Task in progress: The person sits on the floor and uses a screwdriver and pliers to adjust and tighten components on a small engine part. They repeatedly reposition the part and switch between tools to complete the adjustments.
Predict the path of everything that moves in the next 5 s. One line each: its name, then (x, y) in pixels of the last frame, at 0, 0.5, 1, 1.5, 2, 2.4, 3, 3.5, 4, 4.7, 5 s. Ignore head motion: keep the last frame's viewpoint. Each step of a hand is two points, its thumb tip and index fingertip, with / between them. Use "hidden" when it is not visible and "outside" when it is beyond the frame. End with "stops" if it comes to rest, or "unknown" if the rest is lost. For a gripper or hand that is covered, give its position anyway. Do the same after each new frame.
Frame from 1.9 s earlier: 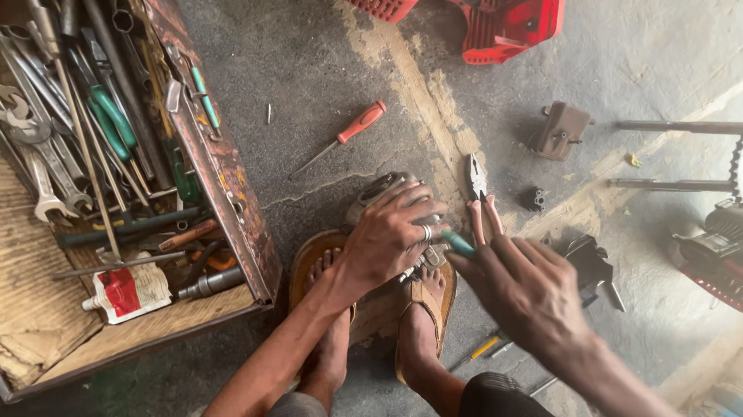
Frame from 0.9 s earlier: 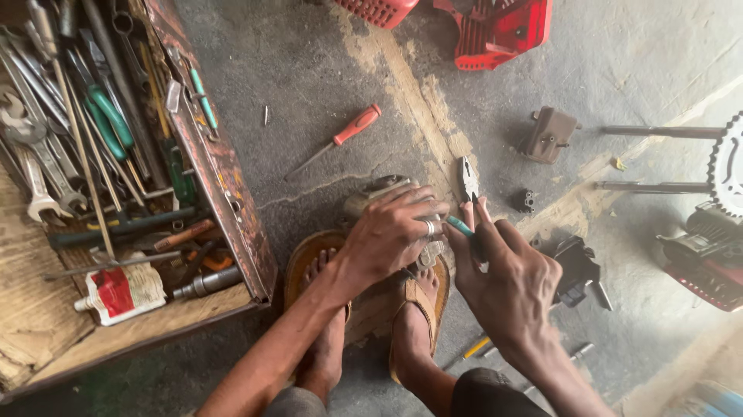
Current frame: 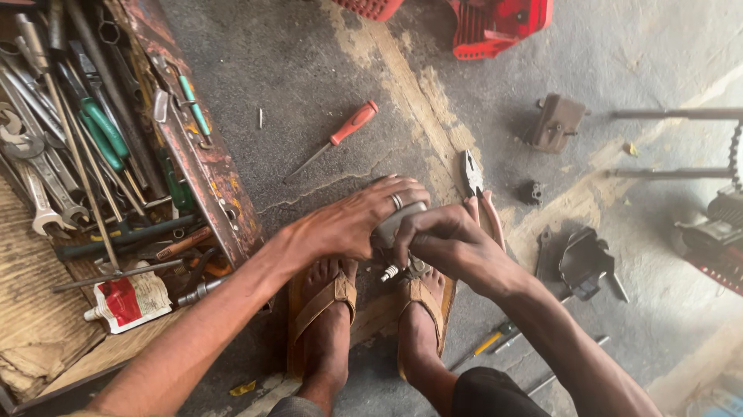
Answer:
small grey metal engine block with spark plug: (402, 232) (400, 232) (408, 234) (409, 227) (408, 221) (408, 222) (413, 220) (408, 209) (400, 214) (392, 219) (396, 221)
teal-handled hex key driver: hidden hidden hidden hidden hidden hidden hidden (450, 245) (459, 260) (474, 245) (471, 237)
left hand: (381, 259)/(429, 202) (389, 246)/(432, 196) (394, 249)/(428, 193) (400, 252)/(424, 185) (398, 261)/(420, 191) (399, 265)/(418, 188) (431, 268)/(449, 223) (456, 242)/(437, 240) (444, 242)/(446, 242) stops
right hand: (408, 247)/(398, 263) (429, 218)/(430, 228) (461, 218)/(458, 232) (497, 257)/(489, 269) (485, 249)/(479, 261) (481, 252)/(470, 264) (482, 248)/(459, 248) (464, 254)/(447, 248) (497, 297)/(490, 277) (495, 282)/(490, 257) (507, 271)/(493, 242)

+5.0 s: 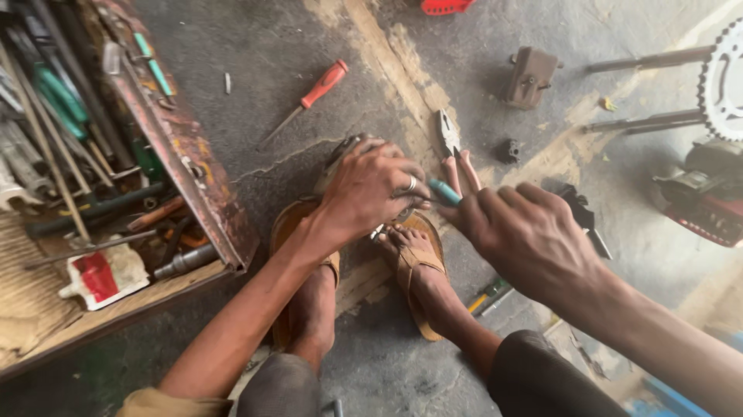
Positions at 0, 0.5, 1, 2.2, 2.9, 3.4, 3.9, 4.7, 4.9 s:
small grey metal engine block with spark plug: (366, 185) (379, 199) (384, 192) (382, 185) (383, 180) (384, 177) (384, 180) (394, 181) (395, 181)
teal-handled hex key driver: (442, 191) (424, 194) (438, 183) (462, 183) (445, 182) (444, 187) (444, 192) (444, 196) (450, 200)
left hand: (419, 203)/(419, 202) (416, 204)/(419, 195) (414, 202)/(414, 189) (406, 200)/(398, 186) (403, 199)/(401, 186) (408, 196)/(412, 177) (403, 196)/(416, 169) (414, 203)/(409, 188) (412, 202)/(410, 191)
right hand: (482, 221)/(464, 191) (475, 227)/(455, 195) (468, 221)/(468, 209) (460, 214)/(469, 221) (462, 218)/(472, 206) (469, 218)/(456, 182) (458, 228)/(446, 199) (459, 233)/(444, 204) (465, 236)/(447, 202)

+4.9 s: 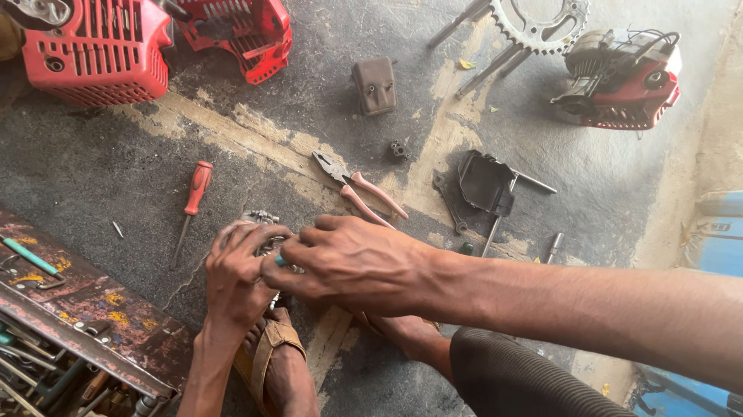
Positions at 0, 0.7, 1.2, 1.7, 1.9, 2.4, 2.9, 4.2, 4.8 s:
small grey metal engine block with spark plug: (265, 255) (263, 257) (263, 260) (266, 260) (266, 258) (272, 262) (288, 244) (278, 274) (267, 270)
teal-handled hex key driver: (282, 261) (291, 271) (292, 263) (293, 258) (291, 255) (296, 231) (292, 250) hidden hidden
left hand: (291, 263)/(287, 254) (284, 262)/(290, 255) (286, 263)/(286, 257) (288, 263)/(284, 259) (289, 262)/(284, 257) (288, 272)/(294, 252) (309, 255)/(313, 247) (296, 272)/(296, 258) (295, 271)/(288, 247)
right hand: (318, 281)/(278, 264) (323, 285)/(286, 270) (321, 285)/(286, 267) (316, 284)/(283, 262) (316, 278)/(282, 259) (323, 270)/(307, 245) (319, 278)/(338, 261) (314, 277)/(317, 267) (304, 271)/(308, 262)

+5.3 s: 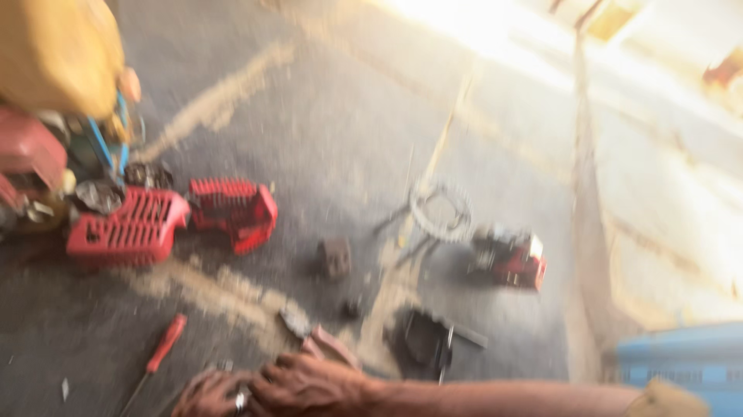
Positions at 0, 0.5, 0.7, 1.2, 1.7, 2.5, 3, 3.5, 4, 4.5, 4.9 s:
small grey metal engine block with spark plug: (226, 397) (233, 367) (233, 370) (235, 365) hidden hidden hidden hidden hidden (231, 391) (220, 404)
teal-handled hex key driver: hidden (257, 375) hidden hidden hidden (259, 366) hidden hidden hidden (264, 404) (254, 369)
left hand: (253, 405)/(255, 385) (262, 383)/(261, 366) (263, 382)/(261, 369) (263, 378)/(260, 361) unknown
right hand: (270, 407)/(274, 390) (285, 385)/(300, 379) (279, 385)/(284, 371) (282, 380)/(289, 365) (293, 379)/(293, 364) (285, 369)/(287, 358) (285, 364)/(284, 358) (293, 346)/(280, 356) (284, 377)/(281, 363) (277, 392)/(262, 373) (241, 390)/(272, 390)

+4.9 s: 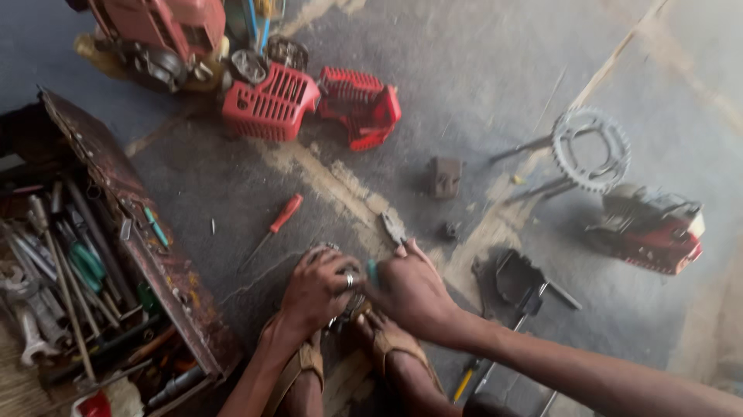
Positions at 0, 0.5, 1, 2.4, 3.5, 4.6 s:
small grey metal engine block with spark plug: (334, 290) (327, 284) (326, 284) (341, 276) (335, 279) (347, 281)
teal-handled hex key driver: (373, 272) (355, 277) (361, 260) (353, 314) (361, 327) hidden
left hand: (355, 289)/(360, 284) (341, 292)/(344, 286) (344, 286)/(348, 277) (354, 307)/(357, 301) (355, 311)/(354, 310) (355, 293)/(357, 266)
right hand: (359, 285)/(384, 296) (380, 296)/(380, 278) (364, 273)/(380, 294) (399, 332)/(369, 304) (376, 330)/(395, 323) unknown

